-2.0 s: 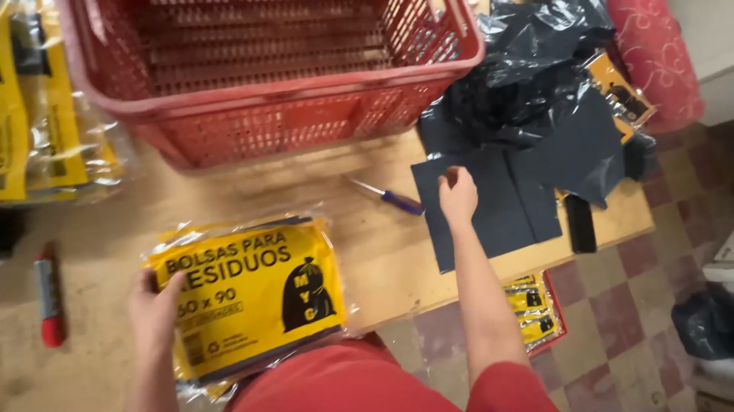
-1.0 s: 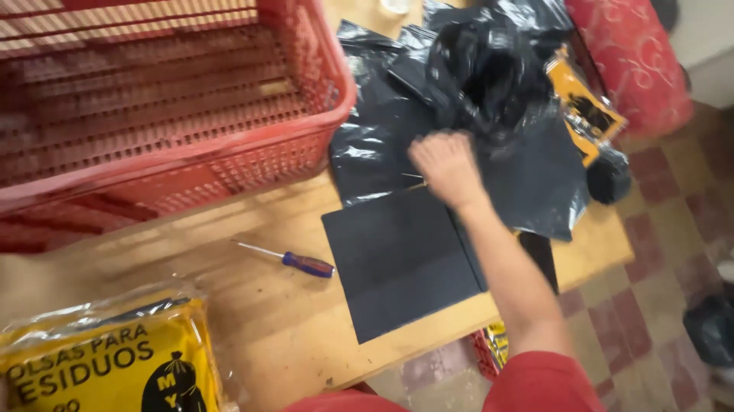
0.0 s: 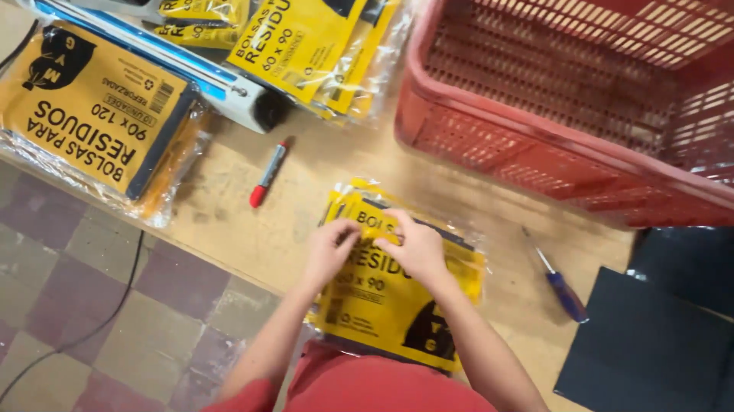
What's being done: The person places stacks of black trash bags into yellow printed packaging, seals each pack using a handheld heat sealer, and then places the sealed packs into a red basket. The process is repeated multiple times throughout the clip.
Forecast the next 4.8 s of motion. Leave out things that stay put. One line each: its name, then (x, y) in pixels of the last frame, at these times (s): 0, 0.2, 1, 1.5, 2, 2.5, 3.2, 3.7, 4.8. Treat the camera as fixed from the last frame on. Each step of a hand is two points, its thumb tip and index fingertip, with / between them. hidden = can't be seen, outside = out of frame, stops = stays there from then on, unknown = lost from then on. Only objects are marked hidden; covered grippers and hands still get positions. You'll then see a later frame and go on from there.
yellow 60x90 trash bag pack: (396, 292) (387, 286) (367, 272) (366, 269) (375, 260) (374, 260) (377, 262) (385, 262) (518, 331)
left hand: (356, 231)/(360, 226) (345, 220)/(351, 214) (368, 198)/(369, 196) (365, 199)/(367, 193) (358, 191)/(362, 189) (356, 194)/(361, 189) (356, 199)/(360, 194) (352, 198)/(354, 197) (353, 223)/(342, 225)
right hand: (383, 238)/(389, 218) (369, 233)/(369, 230) (375, 207)/(381, 204) (371, 197)/(376, 196) (372, 201)/(374, 203) (367, 202)/(370, 204) (368, 206)/(374, 207) (460, 276)/(484, 275) (461, 275)/(455, 280)

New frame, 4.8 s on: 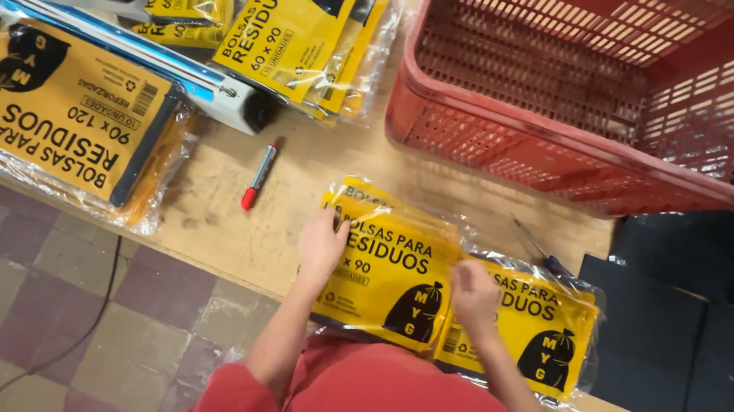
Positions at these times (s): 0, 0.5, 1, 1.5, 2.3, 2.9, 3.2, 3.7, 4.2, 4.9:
yellow 60x90 trash bag pack: (384, 275) (374, 271) (373, 266) (376, 266) (379, 263) (401, 274) (504, 322) (525, 335) stops
yellow 60x90 trash bag pack: hidden hidden hidden hidden hidden (371, 237) (371, 237) (381, 277) (377, 280) (372, 261)
left hand: (349, 224)/(338, 226) (338, 203)/(335, 203) (349, 199)/(339, 188) (343, 195)/(344, 191) (339, 199)/(344, 197) (360, 265)/(360, 283) (442, 302)/(447, 310) (383, 238)/(377, 223) (324, 219)/(321, 216) (332, 186)/(326, 182)
right hand: (459, 270)/(453, 275) (374, 248)/(381, 254) (382, 229)/(388, 232) (356, 209)/(357, 208) (349, 204)/(352, 201) (439, 278)/(465, 284) (517, 323)/(527, 314) (579, 347)/(606, 367) (379, 291)/(386, 291) (403, 250)/(410, 255)

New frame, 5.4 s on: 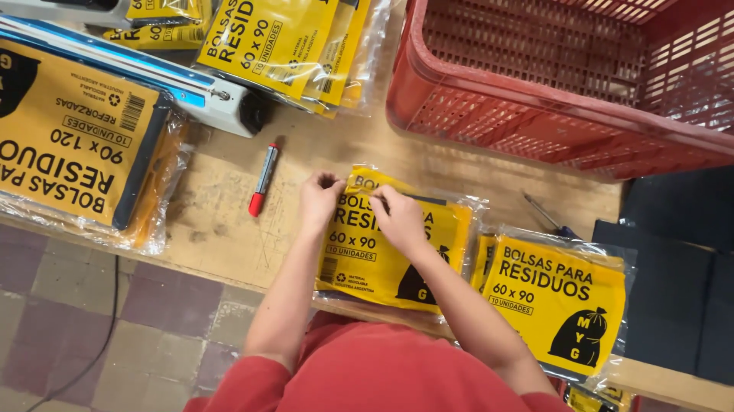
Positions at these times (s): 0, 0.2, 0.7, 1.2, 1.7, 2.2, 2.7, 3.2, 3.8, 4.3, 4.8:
yellow 60x90 trash bag pack: (390, 250) (389, 249) (393, 250) (395, 250) (394, 247) (411, 258) (561, 303) (541, 293) (546, 289) stops
yellow 60x90 trash bag pack: hidden hidden hidden hidden hidden (402, 229) (402, 229) (401, 238) (390, 238) (385, 233) (393, 231)
left hand: (348, 186)/(344, 181) (345, 183)/(343, 179) (343, 187)/(343, 182) (342, 190)/(346, 182) (347, 189)/(345, 183) (402, 268)/(397, 269) (510, 242)/(502, 245) (365, 171)/(352, 177) (348, 164)/(347, 168) (348, 171)/(351, 166) (345, 176)/(350, 172)
right hand: (373, 198)/(373, 200) (365, 188)/(365, 190) (358, 190)/(360, 191) (356, 193)/(359, 193) (366, 195)/(368, 196) (455, 257)/(477, 259) (612, 306)/(657, 296) (628, 301)/(635, 307) (388, 206)/(396, 209) (364, 177)/(371, 185) (356, 180)/(358, 185)

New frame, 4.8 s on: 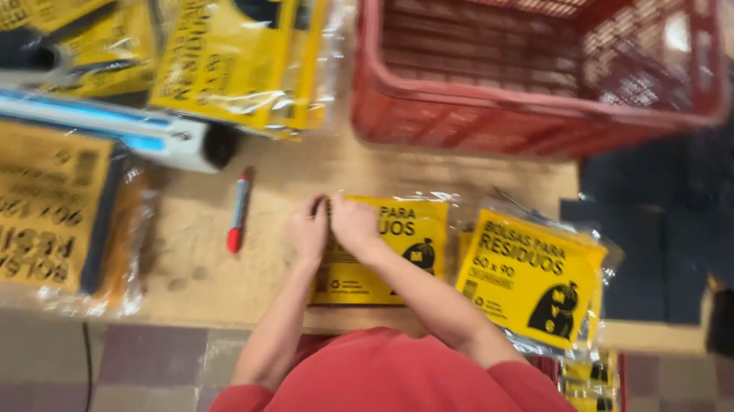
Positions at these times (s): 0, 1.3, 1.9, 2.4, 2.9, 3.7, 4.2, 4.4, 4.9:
yellow 60x90 trash bag pack: (381, 251) (436, 279) (520, 286) (525, 322) (668, 294) outside (432, 41) (432, 9) (432, 9)
large red plastic basket: (533, 63) (533, 63) (533, 63) (533, 63) (533, 63) (533, 63) (533, 63) (576, 26) (555, 38)
left hand: (324, 203)/(328, 197) (454, 265)/(440, 265) (548, 265)/(532, 232) (552, 300)/(525, 291) (586, 273)/(585, 242) (459, 2)/outside (512, 168)/(503, 160) (405, 257)/(403, 254) (361, 322)/(360, 312)
right hand: (336, 205)/(338, 208) (545, 342)/(539, 272) (568, 350)/(582, 359) (532, 363)/(526, 353) (629, 310)/(671, 307) (527, 4)/outside (502, 49)/(499, 34) (500, 98)/(498, 87) (470, 65)/(483, 74)

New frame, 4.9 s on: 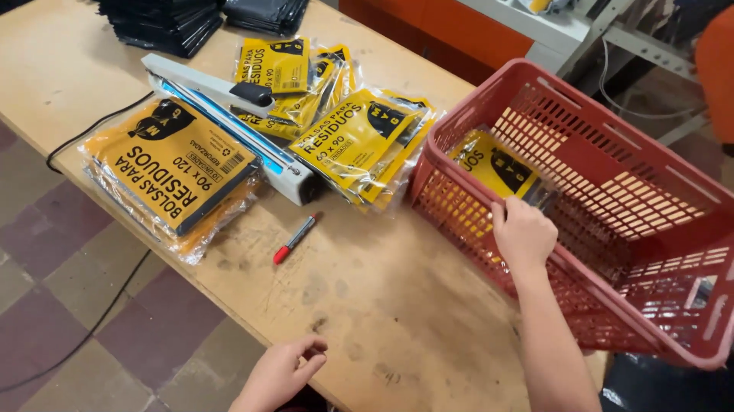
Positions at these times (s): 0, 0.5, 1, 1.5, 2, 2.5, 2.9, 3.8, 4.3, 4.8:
yellow 60x90 trash bag pack: (353, 137) (353, 137) (353, 137) (356, 131) (248, 82) (158, 149) (189, 175) (180, 173) (172, 164) (172, 168)
large red plastic basket: (585, 217) (575, 203) stops
left hand: (323, 358)/(327, 353) (242, 311)/(250, 304) (152, 250)/(166, 245) (150, 234)/(164, 228) (160, 173)/(188, 164) (151, 112)/(163, 112) (181, 102)/(189, 114) (174, 95)/(181, 112) (174, 105)/(176, 113) (175, 109)/(173, 118)
right hand: (496, 201)/(507, 213) (379, 212)/(384, 208) (349, 146)/(373, 145) (374, 132)/(378, 135) (244, 118)/(268, 86) (179, 152)/(205, 152) (254, 156)/(260, 163) (224, 93)/(244, 120) stops

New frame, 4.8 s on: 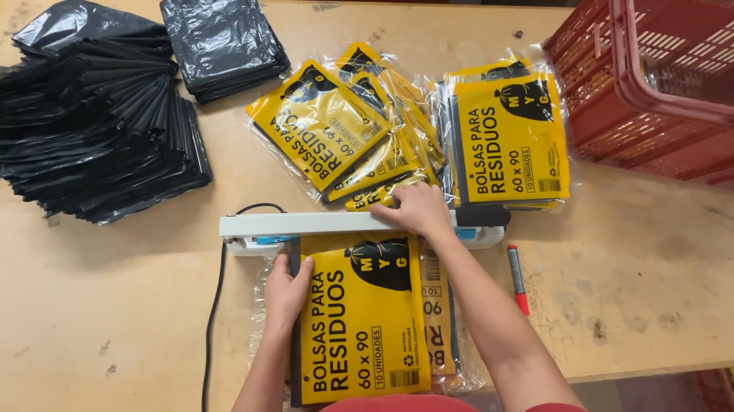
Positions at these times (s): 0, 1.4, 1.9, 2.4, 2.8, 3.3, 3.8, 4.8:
yellow 60x90 trash bag pack: (361, 317) (370, 329) (384, 325) (368, 306) (365, 309) (362, 311) (357, 314) (366, 316)
left hand: (316, 259)/(307, 268) (322, 309)/(321, 309) (331, 302)/(333, 302) (321, 279)/(310, 274) (318, 274)/(308, 269) (313, 276)/(310, 269) (317, 276)/(305, 270) (321, 286)/(310, 276)
right hand: (368, 208)/(399, 216) (381, 272)/(373, 232) (412, 247)/(421, 253) (367, 197)/(389, 186) (367, 206)/(392, 215) (364, 204)/(391, 211) (365, 206)/(393, 216) (375, 197)/(396, 210)

